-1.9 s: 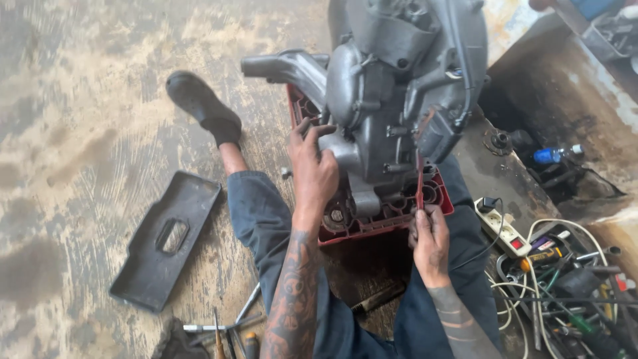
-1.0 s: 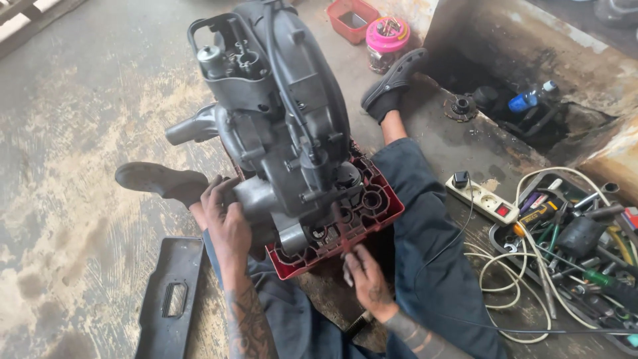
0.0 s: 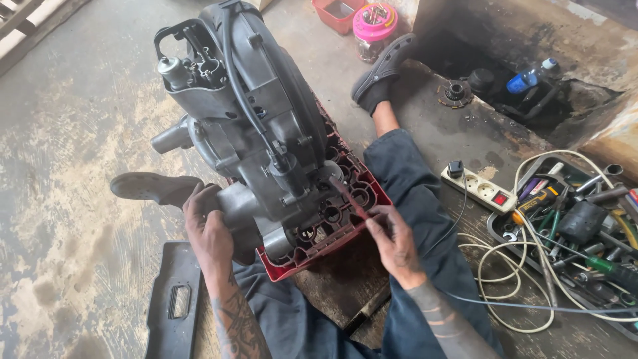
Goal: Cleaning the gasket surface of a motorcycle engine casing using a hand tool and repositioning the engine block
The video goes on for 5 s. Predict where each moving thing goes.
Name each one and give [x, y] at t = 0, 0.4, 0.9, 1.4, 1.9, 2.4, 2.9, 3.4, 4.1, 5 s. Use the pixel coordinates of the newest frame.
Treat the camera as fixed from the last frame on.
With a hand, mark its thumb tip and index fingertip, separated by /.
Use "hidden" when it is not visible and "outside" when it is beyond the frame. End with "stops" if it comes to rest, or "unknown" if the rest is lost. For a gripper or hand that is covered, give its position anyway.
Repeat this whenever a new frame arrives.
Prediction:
red toothbrush: [357, 206] [363, 187] [364, 188] [354, 177] [333, 198] [336, 205] [339, 220] [325, 228] [323, 232] [261, 227]
right hand: [369, 223]/[368, 215] [372, 192]/[372, 194] [382, 201]/[380, 199] [362, 181]/[365, 185] [350, 229]/[347, 208] [352, 233]/[348, 215] [348, 251]/[346, 227] [326, 257]/[329, 238] [324, 257]/[322, 241] [278, 239]/[271, 225]

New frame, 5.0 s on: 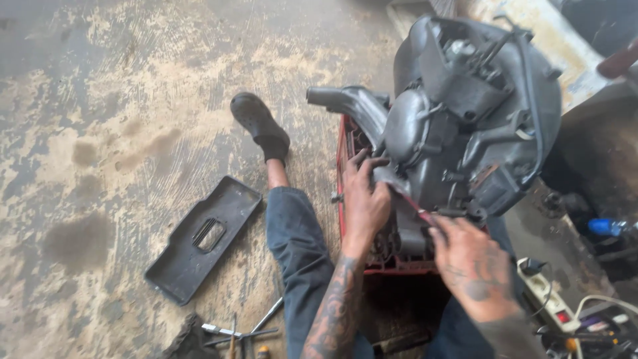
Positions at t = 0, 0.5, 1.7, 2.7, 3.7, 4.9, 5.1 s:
red toothbrush: [423, 213] [421, 190] [427, 197] [435, 167] [427, 176] [460, 213] [429, 215]
right hand: [437, 233]/[435, 217] [437, 207]/[430, 197] [449, 219]/[448, 203] [470, 187]/[462, 176] [458, 189]/[456, 181] [497, 242]/[485, 213] [448, 248]/[439, 224]

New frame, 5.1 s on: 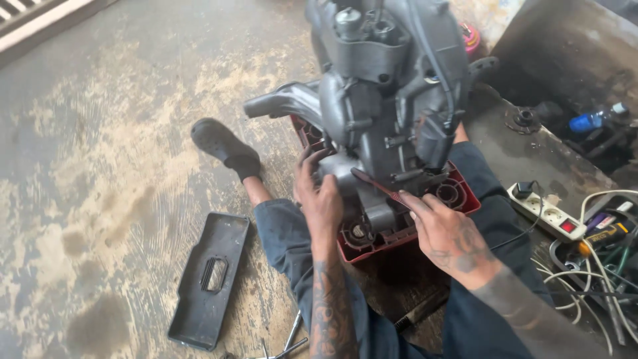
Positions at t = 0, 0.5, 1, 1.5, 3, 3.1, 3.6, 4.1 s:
red toothbrush: [388, 190] [435, 199] [426, 203] [407, 216] [398, 217] [404, 224] [430, 215] [427, 219]
left hand: [331, 182]/[330, 151] [331, 185]/[330, 156] [332, 182]/[332, 159] stops
right hand: [415, 215]/[401, 196] [453, 224]/[449, 201] [447, 225]/[445, 200] [435, 235]/[426, 213] [412, 242]/[403, 235] [420, 248]/[412, 242] [437, 238]/[431, 226] [436, 240]/[428, 232]

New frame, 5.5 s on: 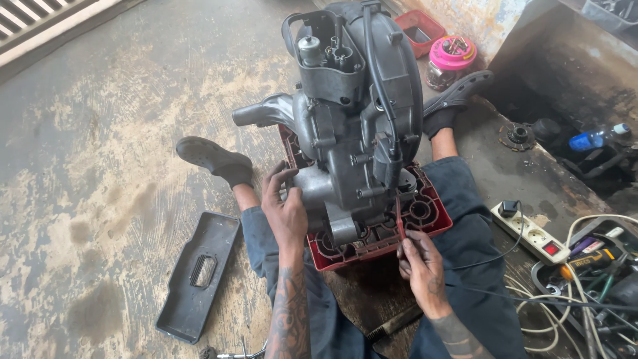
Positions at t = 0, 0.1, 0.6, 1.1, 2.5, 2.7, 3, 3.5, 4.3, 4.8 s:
red toothbrush: [401, 225] [400, 227] [402, 222] [404, 224] [397, 217] [400, 218] [397, 214] [401, 195] [412, 198] [457, 172]
right hand: [406, 245]/[401, 235] [405, 248]/[400, 237] [405, 247]/[402, 236] [408, 248]/[406, 236] [402, 246]/[401, 234] [406, 247]/[405, 231] [406, 243]/[405, 222] [408, 226]/[408, 209] [421, 226]/[420, 213] [464, 207]/[466, 194]

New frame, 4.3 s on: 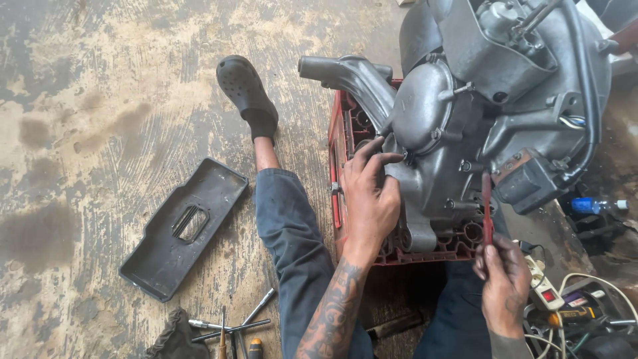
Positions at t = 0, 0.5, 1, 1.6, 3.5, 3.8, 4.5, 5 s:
red toothbrush: [487, 219] [577, 214] [600, 207] [579, 187] [579, 151] [633, 172] outside [542, 226]
right hand: [490, 252]/[490, 238] [572, 253]/[577, 239] [622, 232]/[610, 222] [603, 217]/[597, 199] [626, 169]/[635, 150] outside outside [523, 258]/[543, 230]

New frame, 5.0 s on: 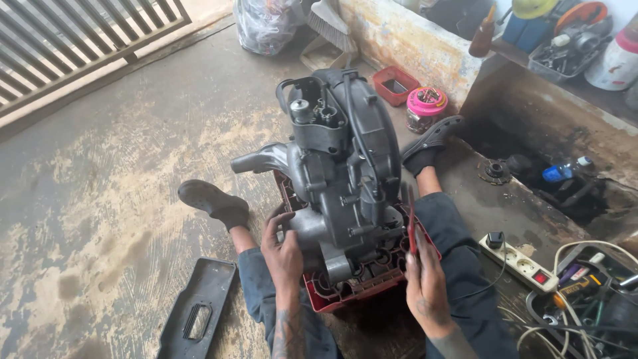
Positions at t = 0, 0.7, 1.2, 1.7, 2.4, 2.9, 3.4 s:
red toothbrush: [412, 227] [404, 261] [398, 278] [394, 289] [376, 291] [377, 300] [380, 301]
right hand: [410, 258]/[414, 230] [407, 290]/[407, 260] [406, 307]/[400, 281] [398, 316]/[396, 288] [380, 317]/[378, 292] [384, 324]/[378, 299] [386, 325]/[381, 300]

